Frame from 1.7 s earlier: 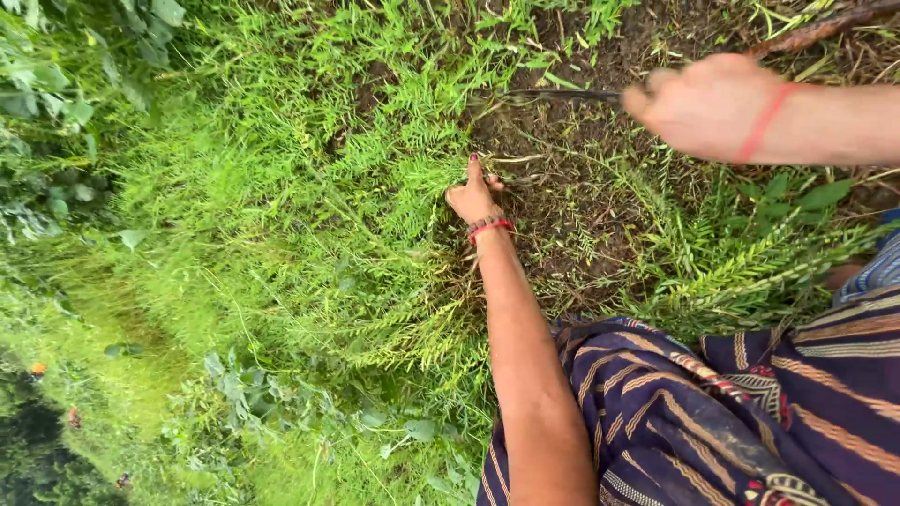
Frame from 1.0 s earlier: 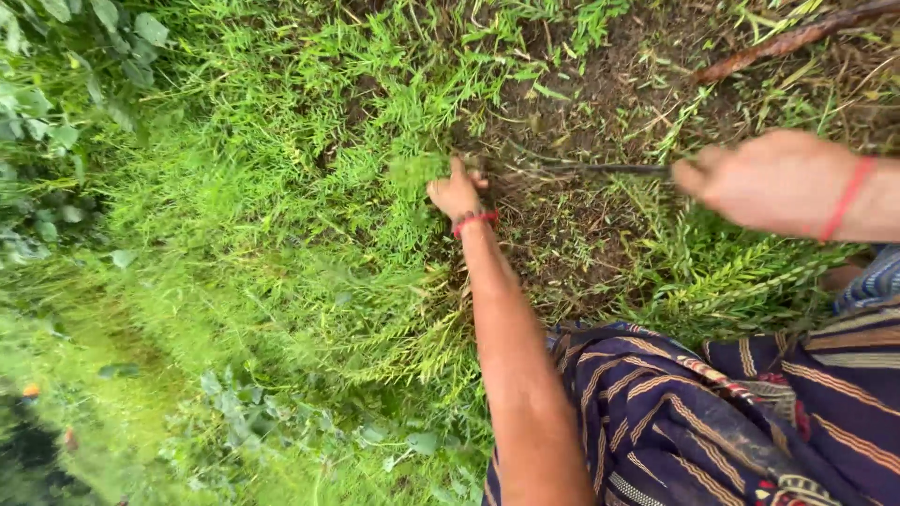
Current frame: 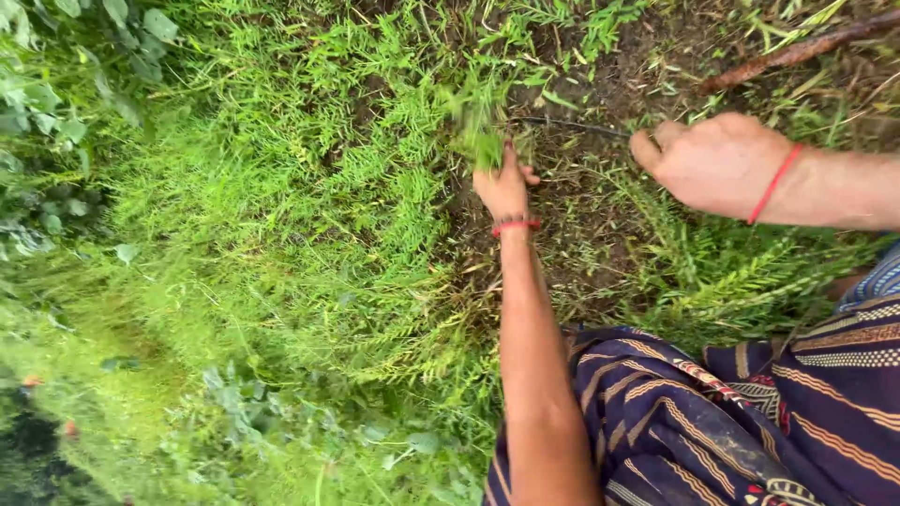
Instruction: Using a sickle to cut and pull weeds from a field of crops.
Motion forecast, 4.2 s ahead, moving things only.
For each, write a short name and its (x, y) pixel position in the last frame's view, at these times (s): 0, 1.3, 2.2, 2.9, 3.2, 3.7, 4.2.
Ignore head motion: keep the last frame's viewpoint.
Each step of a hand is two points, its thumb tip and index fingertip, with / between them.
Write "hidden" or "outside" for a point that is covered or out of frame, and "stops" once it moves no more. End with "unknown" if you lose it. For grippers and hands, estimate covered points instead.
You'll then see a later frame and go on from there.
dark metal sickle: (591, 129) (679, 136) (522, 265) (561, 210) (506, 263) (502, 295) (510, 267)
bunch of green weeds: (481, 129) (429, 293) (452, 285) (447, 276) (483, 300) (437, 272) (473, 322)
left hand: (508, 145)/(507, 140) (457, 291)/(460, 286) (504, 260)/(479, 282) (504, 296)/(506, 292) (533, 311)/(528, 314) (481, 280)/(478, 290) (529, 335)/(527, 332)
right hand: (678, 162)/(658, 137) (768, 130)/(721, 116) (575, 257)/(563, 245) (629, 216)/(616, 189) (551, 251)/(538, 240) (543, 285)/(539, 276) (567, 255)/(556, 243)

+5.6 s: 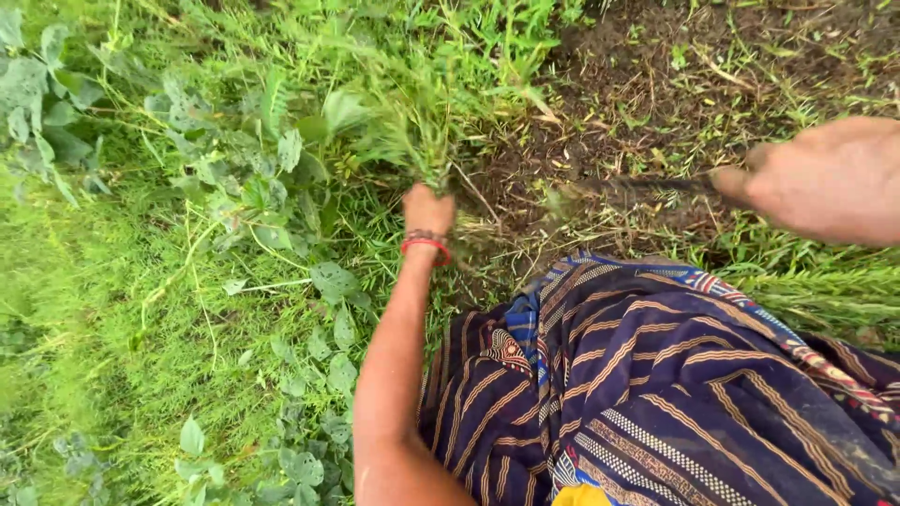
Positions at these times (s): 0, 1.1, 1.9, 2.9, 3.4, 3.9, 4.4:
dark metal sickle: (661, 184) hidden (639, 201) (490, 208) (560, 214) (460, 248) (508, 240)
bunch of green weeds: (422, 141) (521, 204) (519, 175) (466, 150) (547, 180) (449, 199) (454, 186)
left hand: (440, 197)/(431, 201) (489, 253)/(470, 250) (470, 225)/(461, 209) (462, 196)/(440, 194) (531, 248)/(530, 235) (449, 247)/(414, 252) (450, 243)/(445, 240)
right hand: (787, 198)/(737, 187) (598, 217)/(561, 203) (757, 197)/(701, 182) (517, 229)/(509, 214) (598, 227)/(582, 205) (496, 254)/(482, 246) (567, 240)/(550, 234)

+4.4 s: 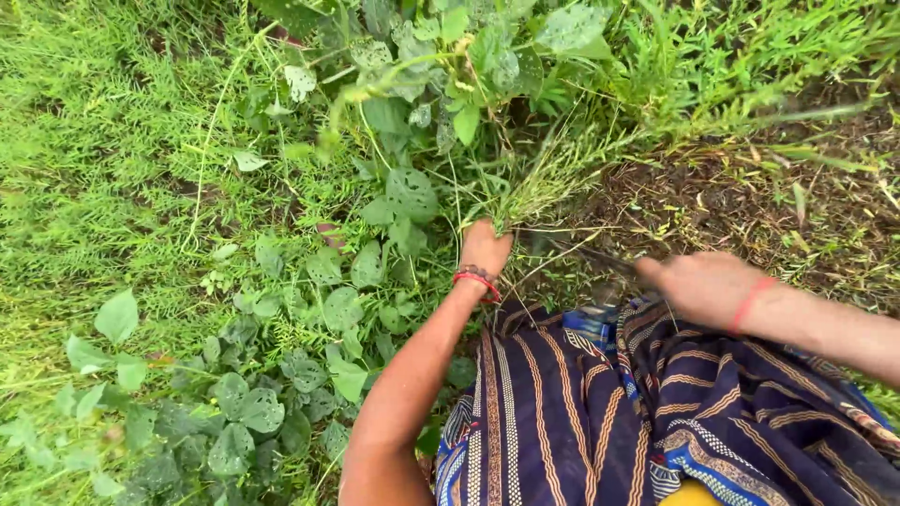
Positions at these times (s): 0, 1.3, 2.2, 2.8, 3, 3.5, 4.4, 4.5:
dark metal sickle: (602, 259) (568, 224) (647, 252) (705, 272) (785, 317) (644, 188) (686, 262) (698, 268)
bunch of green weeds: (541, 183) (555, 182) (705, 249) (709, 142) (729, 180) (608, 149) (652, 131) (659, 139)
left hand: (509, 235)/(502, 230) (507, 220)/(496, 199) (645, 273)/(633, 231) (640, 175)/(631, 171) (647, 214)/(643, 200) (546, 190)/(524, 183) (586, 178)/(586, 178) (589, 190)/(586, 190)
right hand: (672, 284)/(647, 271) (612, 249)/(594, 229) (753, 303)/(750, 288) (715, 320)/(718, 288) (833, 402)/(821, 349) (664, 216)/(656, 183) (733, 310)/(718, 273) (738, 314)/(727, 281)

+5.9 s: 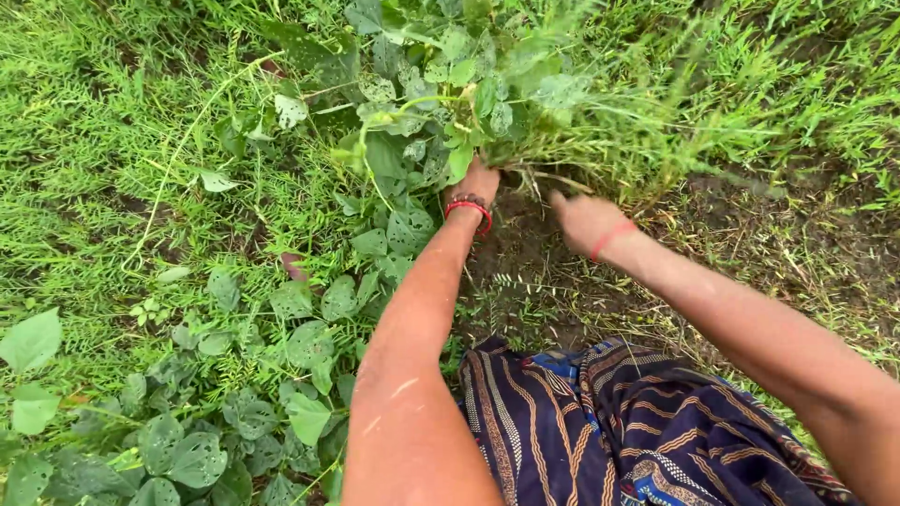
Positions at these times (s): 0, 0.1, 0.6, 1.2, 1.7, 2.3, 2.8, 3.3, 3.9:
dark metal sickle: (546, 197) (551, 204) (532, 184) (526, 199) (520, 200) (666, 255) (798, 304) (692, 268) (680, 262)
bunch of green weeds: (577, 141) (580, 140) (573, 135) (571, 133) (556, 134) (610, 174) (884, 95) outside (678, 185)
left hand: (493, 169)/(474, 153) (501, 165)/(480, 149) (505, 153)/(484, 141) (496, 167)/(487, 160) (483, 172)/(485, 162) (587, 211)/(574, 210) outside/(861, 72) (853, 353)/(870, 332) (627, 223)/(611, 213)
right hand: (572, 218)/(560, 201) (584, 242)/(573, 223) (556, 221)/(542, 192) (560, 233)/(549, 217) (548, 233)/(530, 203) (607, 311)/(614, 302) (854, 380)/(850, 338) (761, 388)/(761, 370) (692, 299)/(692, 272)

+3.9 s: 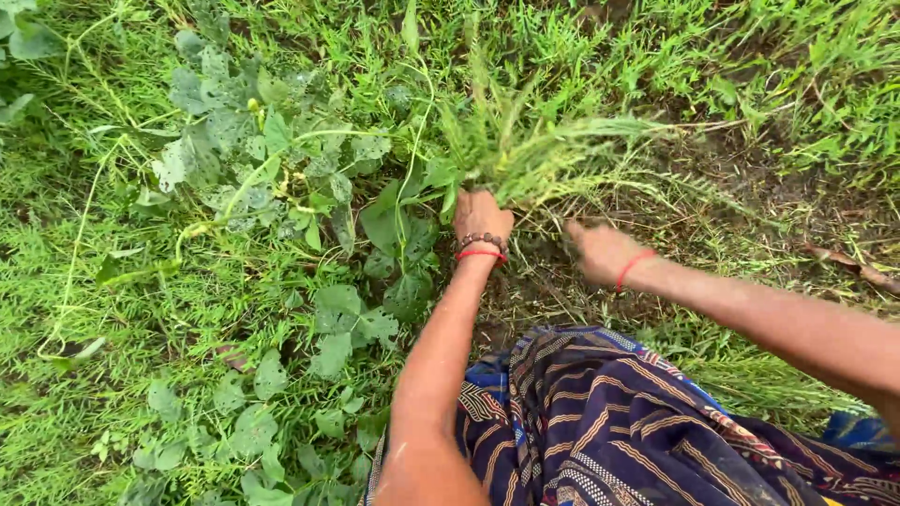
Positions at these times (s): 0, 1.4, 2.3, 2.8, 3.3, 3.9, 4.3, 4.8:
dark metal sickle: (562, 232) (657, 306) (543, 244) (485, 213) (533, 241) (584, 200) (534, 206) (521, 214)
bunch of green weeds: (534, 162) (615, 197) (526, 138) (513, 135) (545, 120) (726, 199) (542, 155) (544, 121)
left hand: (502, 212)/(488, 207) (573, 249)/(573, 236) (461, 187)/(453, 175) (459, 185)/(446, 167) (509, 187)/(494, 174) (646, 243)/(631, 219) (478, 184)/(471, 182) (485, 166)/(472, 133)
right hand: (583, 263)/(578, 238) (723, 322)/(681, 301) (536, 246)/(521, 211) (517, 248)/(499, 214) (559, 273)/(537, 248) (641, 264)/(634, 256) (544, 221)/(543, 209) (541, 235)/(531, 210)

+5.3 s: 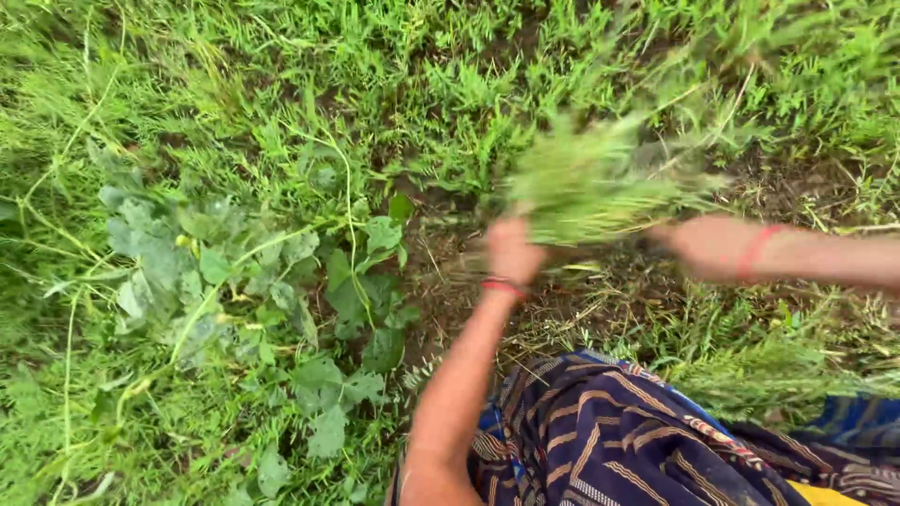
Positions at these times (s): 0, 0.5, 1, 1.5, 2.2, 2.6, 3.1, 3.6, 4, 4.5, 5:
dark metal sickle: (636, 245) (653, 191) (739, 212) (706, 206) (662, 198) (710, 242) (741, 237) (785, 230) (769, 225) (749, 220) (731, 215)
bunch of green weeds: (584, 190) (738, 204) (696, 169) (585, 110) (592, 139) (839, 267) (792, 134) (801, 180) (791, 190) (721, 124) (739, 149)
left hand: (537, 242)/(537, 220) (651, 263)/(641, 256) (617, 213)/(608, 203) (543, 165)/(535, 155) (565, 173)/(515, 148) (742, 279)/(755, 246) (725, 170)/(708, 151) (708, 198)/(717, 158) (726, 208)/(731, 177) (665, 160)/(653, 155) (653, 161)/(657, 154)
right hand: (700, 263)/(661, 245) (759, 269)/(758, 265) (770, 231)/(745, 212) (662, 164)/(643, 152) (716, 223)/(685, 210) (844, 363)/(830, 333) (815, 238)/(792, 200) (846, 282)/(815, 252) (820, 364)/(787, 311) (777, 188)/(749, 152) (790, 272)/(757, 227)

